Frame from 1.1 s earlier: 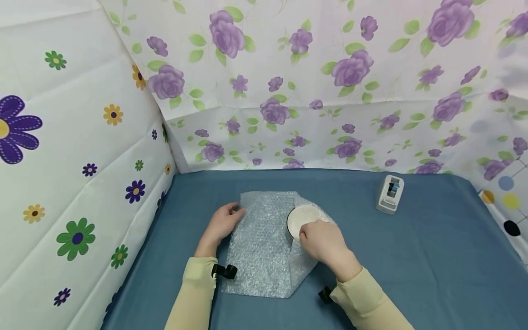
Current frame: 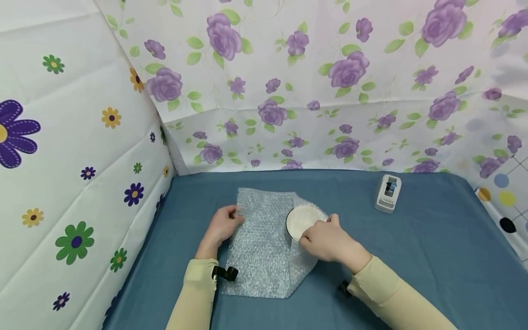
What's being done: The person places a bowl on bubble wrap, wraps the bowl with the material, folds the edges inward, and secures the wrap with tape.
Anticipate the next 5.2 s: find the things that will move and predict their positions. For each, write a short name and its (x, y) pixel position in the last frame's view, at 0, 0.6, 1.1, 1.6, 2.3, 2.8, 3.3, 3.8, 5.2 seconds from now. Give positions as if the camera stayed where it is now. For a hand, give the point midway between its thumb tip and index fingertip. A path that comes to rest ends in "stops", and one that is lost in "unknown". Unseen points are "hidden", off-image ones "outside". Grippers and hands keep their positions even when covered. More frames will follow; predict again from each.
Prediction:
bubble wrap sheet: (271, 243) (272, 241) (273, 241) (274, 241) (277, 242) (283, 244) (288, 246) (290, 246) (294, 244)
left hand: (240, 211) (243, 203) (247, 202) (252, 203) (258, 205) (270, 211) (288, 224) (292, 227) (302, 241)
right hand: (301, 243) (306, 241) (305, 240) (306, 239) (306, 240) (306, 240) (305, 240) (306, 240) (319, 233)

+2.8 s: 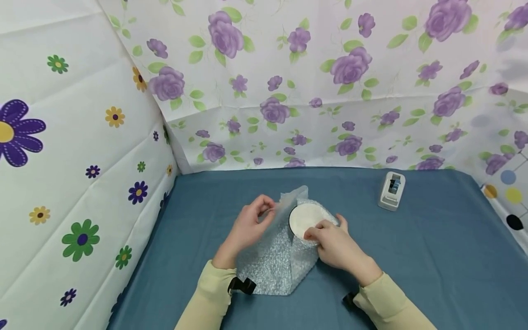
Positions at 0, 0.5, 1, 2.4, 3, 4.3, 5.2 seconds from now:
bubble wrap sheet: (285, 242) (291, 244) (293, 244) (297, 242) stops
left hand: (273, 209) (291, 222) (295, 225) (304, 239) stops
right hand: (309, 238) (308, 238) (309, 238) (322, 231) (318, 229) (315, 234) (311, 238)

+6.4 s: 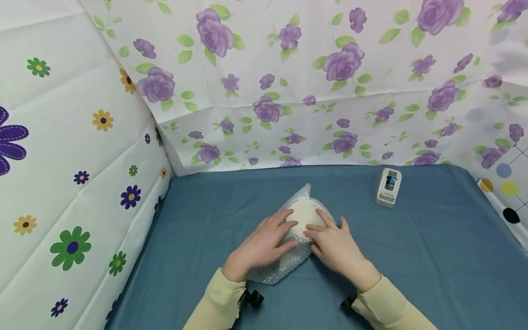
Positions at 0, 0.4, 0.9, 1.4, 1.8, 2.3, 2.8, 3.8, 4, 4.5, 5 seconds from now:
bubble wrap sheet: (293, 237) (292, 236) (289, 238) (284, 238) (284, 238) (284, 236) (285, 234) (290, 230) (290, 227) (298, 221) (304, 223)
left hand: (293, 232) (290, 233) (284, 225) (251, 227) (247, 241) (238, 236) (238, 233) (239, 225) (241, 219) (264, 206) (278, 209)

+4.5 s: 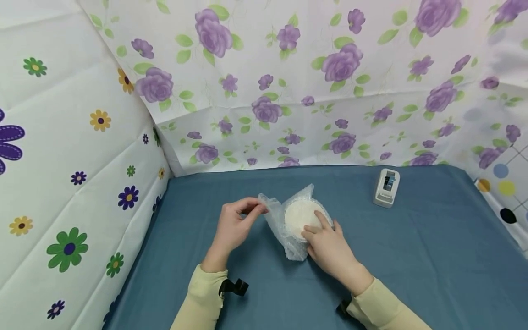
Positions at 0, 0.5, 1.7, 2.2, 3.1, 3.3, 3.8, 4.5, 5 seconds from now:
bubble wrap sheet: (297, 222) (303, 223) (302, 223) (301, 223) (302, 223) (303, 223) (305, 223) stops
left hand: (263, 206) (277, 210) (283, 215) (288, 219) (291, 221) (292, 223) (293, 226) stops
right hand: (301, 238) (301, 240) (303, 242) (307, 242) (308, 238) (309, 236) (315, 233) (314, 229) unknown

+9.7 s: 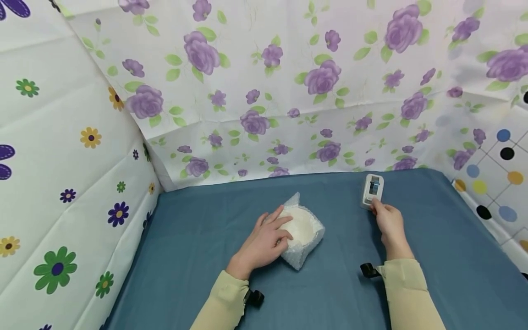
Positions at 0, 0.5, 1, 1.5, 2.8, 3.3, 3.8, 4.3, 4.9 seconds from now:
piece of clear tape: hidden hidden hidden (372, 206) (372, 214) (372, 218) (357, 215) (320, 216) (294, 218)
right hand: (368, 203) (368, 202) (368, 204) (367, 208) (369, 219) (369, 220) (356, 217) (322, 218) (293, 220)

